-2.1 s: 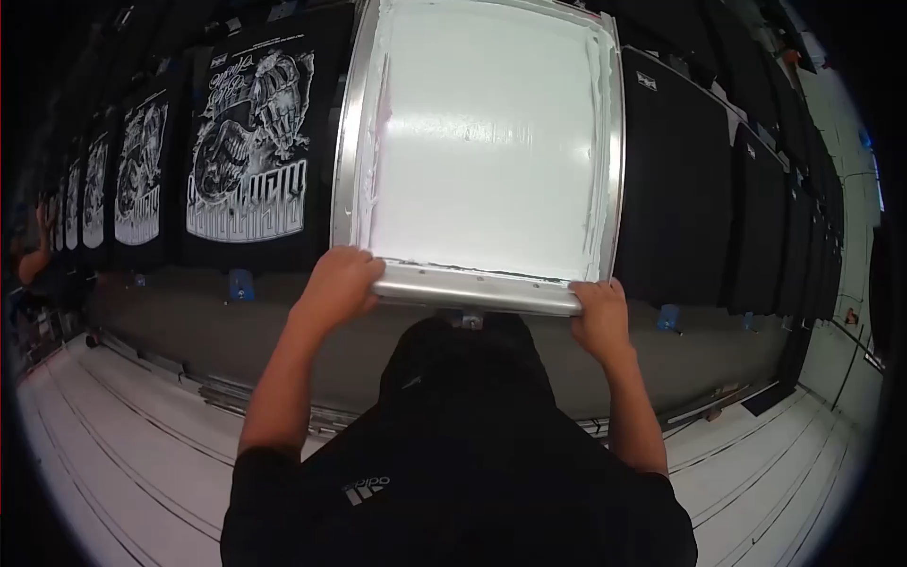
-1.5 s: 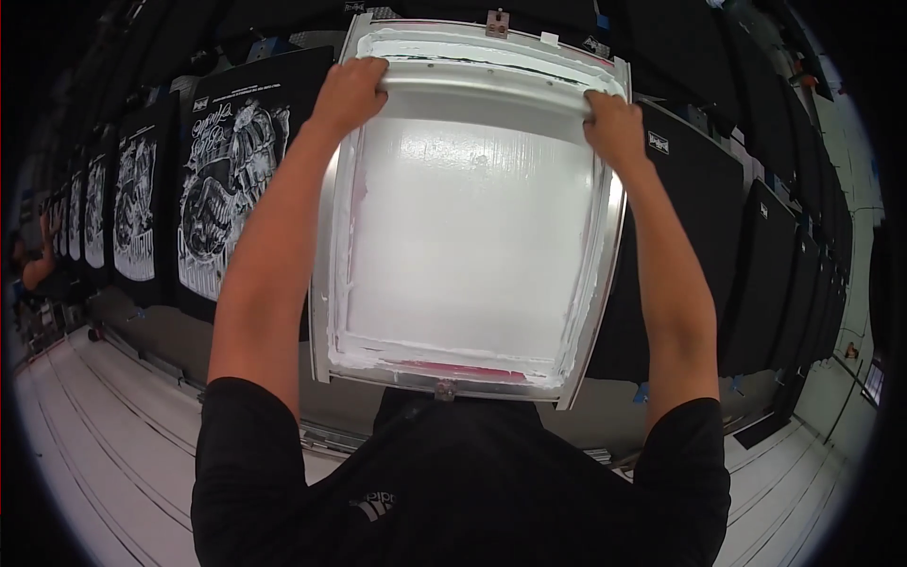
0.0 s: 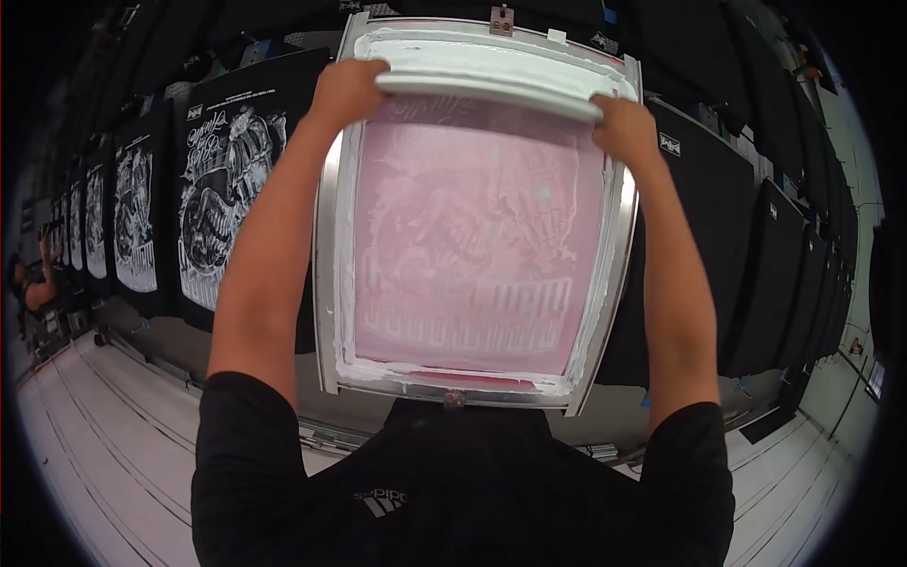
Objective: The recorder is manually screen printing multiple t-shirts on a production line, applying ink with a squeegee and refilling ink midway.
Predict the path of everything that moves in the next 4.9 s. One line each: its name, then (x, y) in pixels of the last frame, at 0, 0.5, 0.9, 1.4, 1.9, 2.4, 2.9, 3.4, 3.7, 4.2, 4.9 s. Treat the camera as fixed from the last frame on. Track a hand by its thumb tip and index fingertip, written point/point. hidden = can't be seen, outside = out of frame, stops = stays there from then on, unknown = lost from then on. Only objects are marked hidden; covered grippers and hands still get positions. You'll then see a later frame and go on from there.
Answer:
aluminum squeegee: (488, 92) (467, 381) (464, 382) (504, 69) (493, 30) (493, 87) (460, 396) (511, 103) (490, 46) (464, 353) (476, 276)
left hand: (388, 89)/(387, 70) (357, 377)/(363, 361) (364, 384)/(372, 367) (402, 67)/(402, 48) (436, 403)/(424, 399) (463, 411)/(455, 417) (464, 405)/(462, 403) (458, 359)/(436, 355) (394, 55)/(401, 13) (353, 355)/(359, 336) (360, 282)/(368, 259)
right hand: (602, 127)/(596, 110) (582, 394)/(570, 374) (560, 401)/(556, 378) (617, 106)/(603, 84) (616, 68)/(604, 47) (560, 106)/(538, 80) (504, 414)/(493, 400) (558, 117)/(540, 95) (595, 73)/(580, 46) (582, 377)/(574, 356) (587, 309)/(579, 285)

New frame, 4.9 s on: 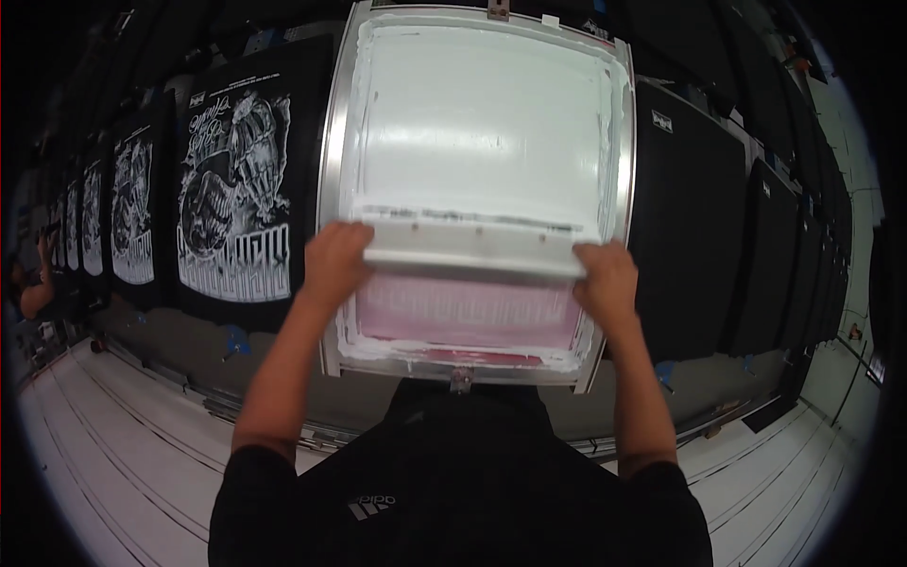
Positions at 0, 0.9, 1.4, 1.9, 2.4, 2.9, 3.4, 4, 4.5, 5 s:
aluminum squeegee: (476, 249) (468, 366) (474, 226) (474, 23) (479, 15) (472, 190) (467, 374) (493, 314) (670, 340) (676, 325)
aluminum-framed printing screen: (479, 187) (479, 187) (479, 187) (479, 187) (477, 187) (478, 188) (472, 174) (487, 183) (654, 223) (651, 226)
left hand: (359, 262)/(367, 237) (360, 367)/(365, 355) (360, 232)/(368, 212) (388, 27)/outside (461, 404)/(452, 410) (464, 385)/(463, 392) (457, 382)/(448, 383) (312, 302)/(325, 292) (556, 327)/(545, 311) (576, 317)/(560, 304)
right hand: (588, 281)/(579, 256) (578, 380)/(565, 359) (589, 259)/(580, 230) (604, 55)/(587, 38) (572, 40)/(555, 22) (556, 209)/(533, 182) (531, 386)/(517, 364) (598, 336)/(602, 319) (732, 360)/(736, 347) (738, 339)/(741, 325)

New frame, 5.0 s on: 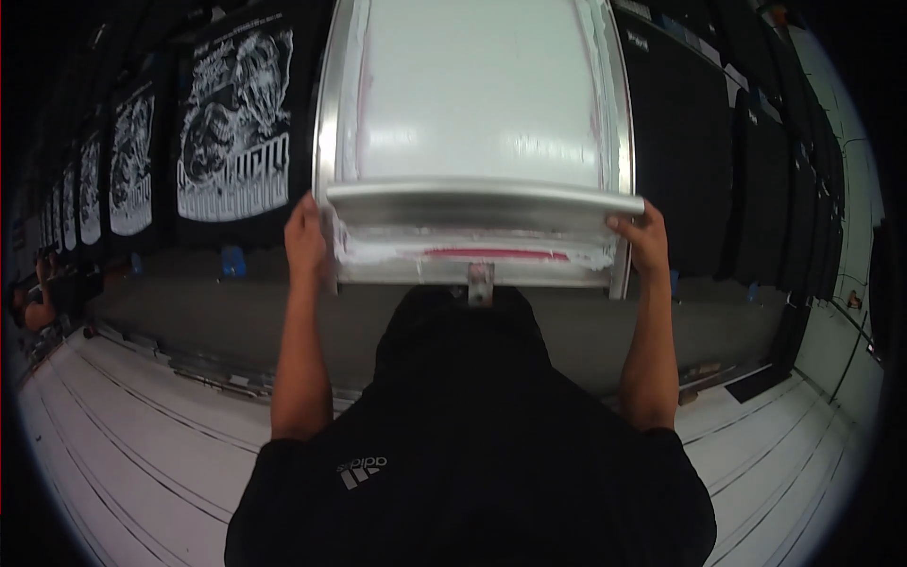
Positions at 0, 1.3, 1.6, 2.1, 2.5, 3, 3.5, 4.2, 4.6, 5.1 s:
aluminum squeegee: (482, 207) (481, 26) (474, 43) (466, 262) (470, 200) outside (470, 251) outside outside outside
left hand: (310, 198)/(318, 194) (372, 33)/(372, 18) (378, 54)/(388, 31) (362, 273)/(363, 252) (361, 210)/(368, 189) outside (364, 265)/(368, 247) (396, 4)/outside (396, 7)/outside (465, 311)/(459, 323)
right hand: (609, 227)/(613, 207) (592, 48)/(585, 38) (572, 67)/(562, 51) (580, 282)/(569, 259) (579, 229)/(568, 203) (578, 9)/outside (585, 274)/(572, 249) (584, 28)/(573, 14) outside outside

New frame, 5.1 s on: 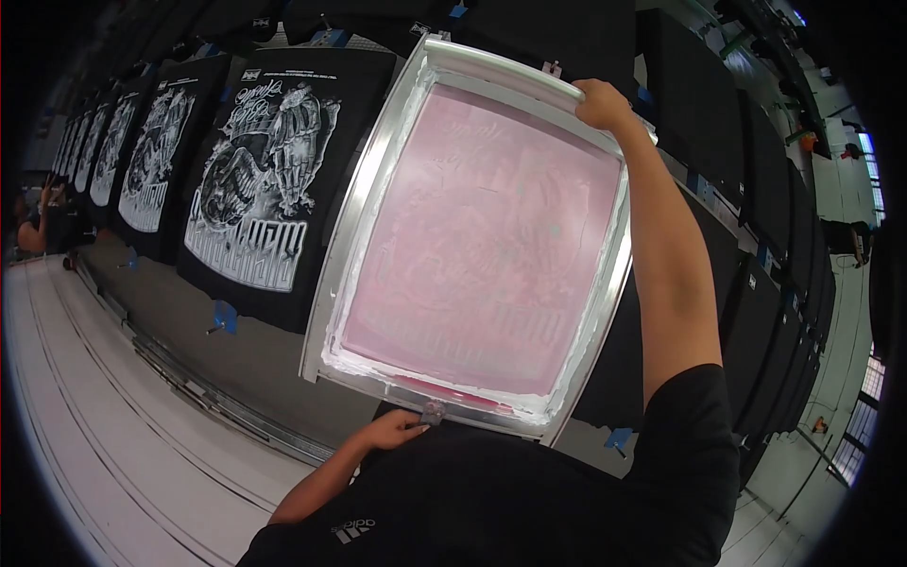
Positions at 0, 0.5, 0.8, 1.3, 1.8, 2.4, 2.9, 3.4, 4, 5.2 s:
aluminum squeegee: (533, 88) (461, 364) (456, 378) (525, 135) (497, 227) (441, 402) (518, 162) (462, 351) (476, 303) (534, 88)
left hand: (429, 428)/(421, 434) (437, 414)/(432, 423) (433, 416)/(430, 416) (464, 250)/(450, 232) (401, 211)/(416, 186) (342, 383)/(353, 373) (427, 136)/(433, 115) (351, 311)/(360, 296) (372, 276)/(383, 267) (431, 427)/(422, 432)
right hand: (587, 111)/(573, 90) (514, 384)/(502, 362) (514, 403)/(504, 383) (567, 155)/(558, 136) (586, 269)/(581, 253) (532, 434)/(528, 416) (608, 208)/(604, 192) (576, 378)/(566, 354) (568, 347)/(564, 326) (586, 117)/(574, 95)

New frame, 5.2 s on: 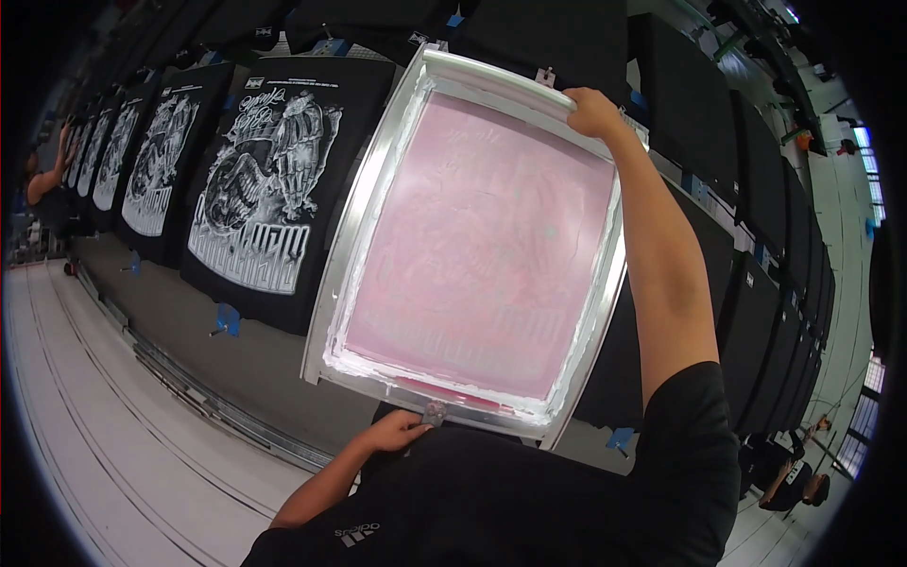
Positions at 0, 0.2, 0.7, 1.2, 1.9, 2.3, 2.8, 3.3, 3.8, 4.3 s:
aluminum squeegee: (527, 94) (508, 171) (442, 406) (462, 349) (640, 406) (648, 392) (639, 383) (646, 433) (707, 250) (666, 395)
aluminum-framed printing screen: (485, 238) (486, 244) (482, 233) (481, 232) (651, 313) stops
left hand: (432, 429)/(424, 434) (435, 420)/(429, 427) (436, 411)/(423, 404) (289, 294)/(296, 288) (536, 379)/(530, 361) (546, 372)/(535, 357) (544, 360)/(538, 344) (598, 426)/(605, 415) (656, 226)/(661, 211) (605, 393)/(620, 379)
right hand: (578, 120)/(566, 100) (573, 198)/(555, 174) (490, 429)/(480, 411) (552, 387)/(556, 367) (696, 432)/(699, 418) (704, 410)/(706, 398) (694, 408)/(697, 396) (684, 438)/(686, 428) (740, 282)/(741, 273) (705, 406)/(707, 395)

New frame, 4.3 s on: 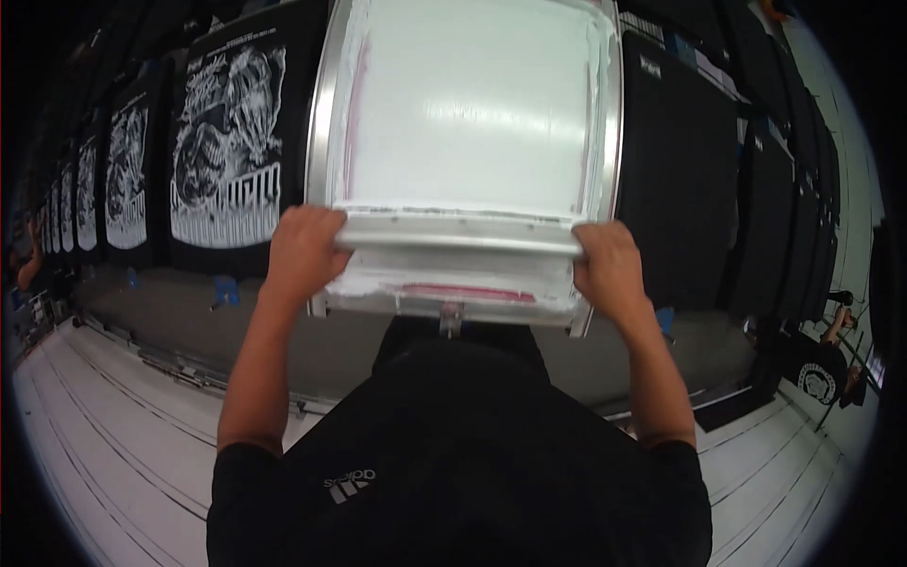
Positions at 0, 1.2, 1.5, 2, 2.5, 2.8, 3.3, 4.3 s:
aluminum squeegee: (461, 235) outside (457, 292) (468, 196) outside outside outside (491, 30)
left hand: (340, 243)/(342, 220) (400, 9)/outside (343, 291)/(347, 270) (353, 203)/(359, 184) outside (412, 253)/(404, 254) (455, 343)/(451, 347) (446, 283)/(428, 278)
right hand: (587, 255)/(580, 235) (597, 37)/(585, 20) (577, 306)/(563, 283) (579, 223)/(569, 201) (595, 17)/(579, 1) (594, 9)/outside (544, 16)/outside (538, 47)/(525, 35)

